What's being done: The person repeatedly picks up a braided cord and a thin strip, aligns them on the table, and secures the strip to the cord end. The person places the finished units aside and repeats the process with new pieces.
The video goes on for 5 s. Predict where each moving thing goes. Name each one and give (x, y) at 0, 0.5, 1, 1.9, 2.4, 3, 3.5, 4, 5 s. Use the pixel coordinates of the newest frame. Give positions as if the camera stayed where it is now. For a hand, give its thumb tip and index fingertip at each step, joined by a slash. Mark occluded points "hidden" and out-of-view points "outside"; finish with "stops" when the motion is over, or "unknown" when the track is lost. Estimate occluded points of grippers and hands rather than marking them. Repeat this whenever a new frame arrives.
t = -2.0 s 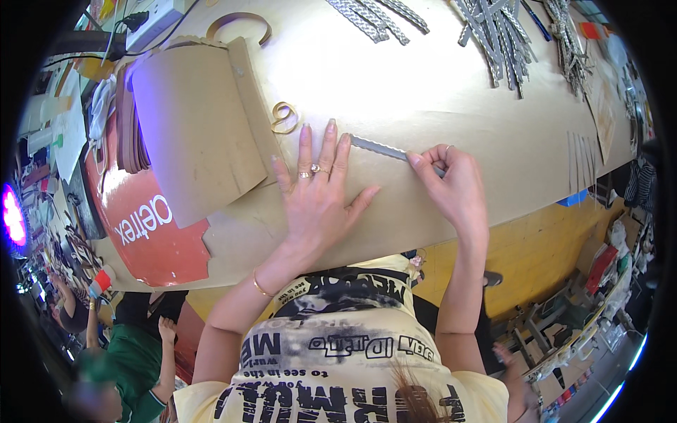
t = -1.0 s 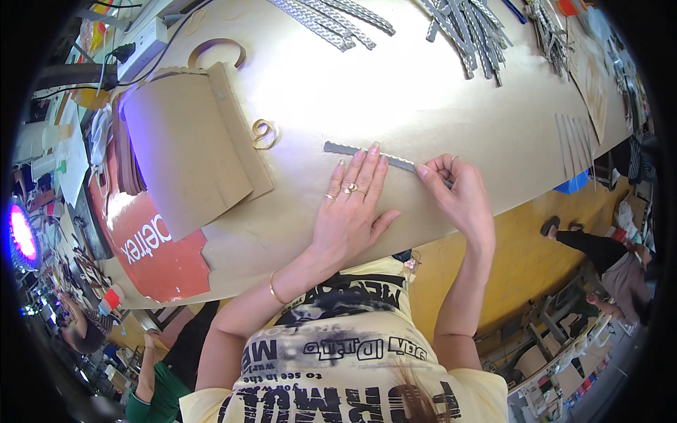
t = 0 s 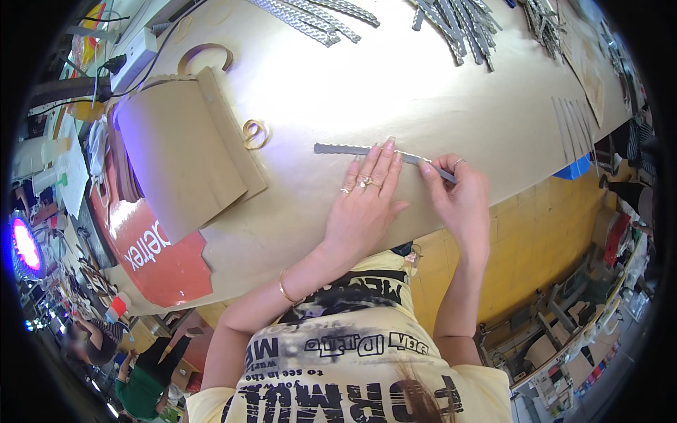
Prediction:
left hand: (401, 206)/(397, 156) (398, 207)/(397, 156) (407, 210)/(413, 164) (407, 213)/(411, 165) (406, 206)/(424, 168) (406, 206)/(424, 168) (406, 205)/(423, 168) (352, 185)/(340, 140) (351, 182)/(335, 146)
right hand: (423, 163)/(432, 173) (433, 166)/(436, 169) (429, 168)/(433, 172) (443, 176)/(446, 177) (449, 177)/(452, 181) (449, 176)/(449, 182) (457, 181)/(467, 172) (398, 197)/(425, 162) (379, 24)/(392, 13)

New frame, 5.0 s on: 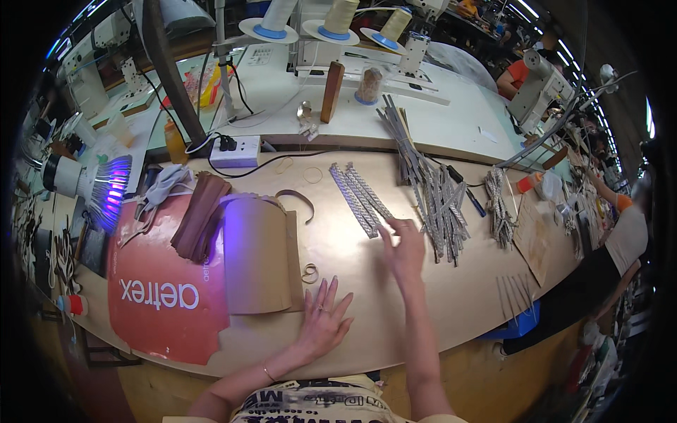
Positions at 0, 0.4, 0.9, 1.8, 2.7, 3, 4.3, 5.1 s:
silver braided cord: (357, 201) (356, 195) (379, 295) (379, 296) (379, 287) (379, 287) (379, 287) (376, 297)
thin grey strip: (500, 299) (500, 299) (500, 299) (497, 288) (463, 291) (366, 323) (389, 329) (391, 305)
left hand: (350, 321)/(349, 295) (350, 317)/(350, 294) (371, 330)/(377, 299) (367, 322)/(373, 294) (383, 342)/(394, 317) (378, 326)/(388, 310) (359, 337)/(385, 309) (372, 323)/(362, 283)
right hand: (401, 227)/(410, 221) (364, 226)/(370, 224) (399, 316)/(400, 319) (498, 293)/(503, 298) (466, 295)/(470, 300) (393, 334)/(398, 336) (381, 336)/(392, 322) (390, 303)/(391, 309)

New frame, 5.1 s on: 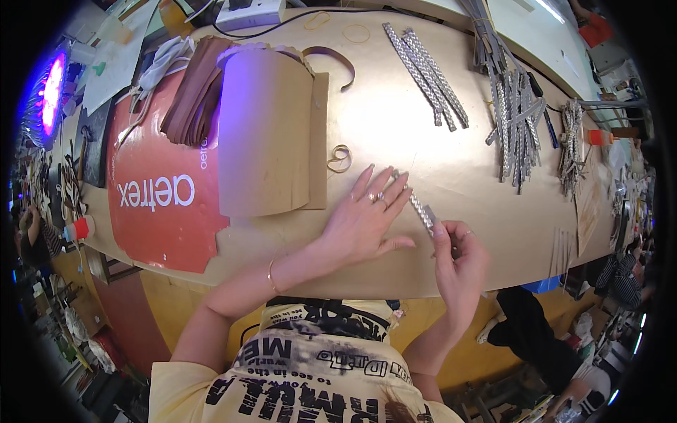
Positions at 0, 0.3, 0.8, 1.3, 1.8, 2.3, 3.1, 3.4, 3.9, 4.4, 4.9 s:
silver braided cord: (421, 211) (408, 207) (403, 204) (402, 206) (403, 206) (408, 214) (408, 219) (410, 219) (411, 224) (409, 222) (414, 226)
thin grey strip: (439, 227) (416, 217) (406, 209) (405, 211) (406, 211) (409, 217) (410, 224) (414, 227) (410, 225) (408, 225) (413, 229)
left hand: (408, 243)/(406, 188) (384, 246)/(385, 200) (379, 235)/(384, 190) (379, 235)/(382, 189) (383, 234)/(386, 184) (376, 234)/(384, 183) (378, 235)/(382, 184) (385, 250)/(400, 201) (385, 251)/(399, 200) (383, 252)/(409, 216) (385, 252)/(414, 217)
right hand: (438, 225)/(436, 231) (409, 200)/(407, 212) (403, 198)/(403, 209) (401, 198)/(402, 208) (401, 197)/(402, 209) (411, 209)/(411, 225) (409, 215)/(410, 229) (408, 211)/(409, 224) (421, 230)/(419, 245) (419, 227)/(418, 245) (427, 244)/(425, 256)

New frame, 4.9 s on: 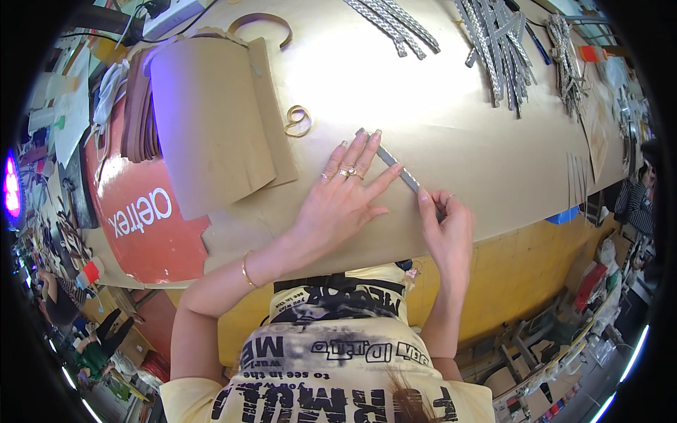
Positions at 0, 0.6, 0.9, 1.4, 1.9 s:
silver braided cord: (405, 176) (404, 176) (398, 172) (371, 152) (367, 149)
thin grey strip: (405, 179) (403, 178) (397, 174) (373, 156) (371, 155)
left hand: (380, 210)/(402, 165) (383, 212)/(406, 171) (388, 222)/(404, 177) (378, 210)/(378, 150) (376, 211)/(383, 156)
right hand: (425, 192)/(426, 206) (422, 189)/(427, 208) (420, 187)/(426, 209) (408, 176)/(411, 188) (419, 188)/(419, 200)

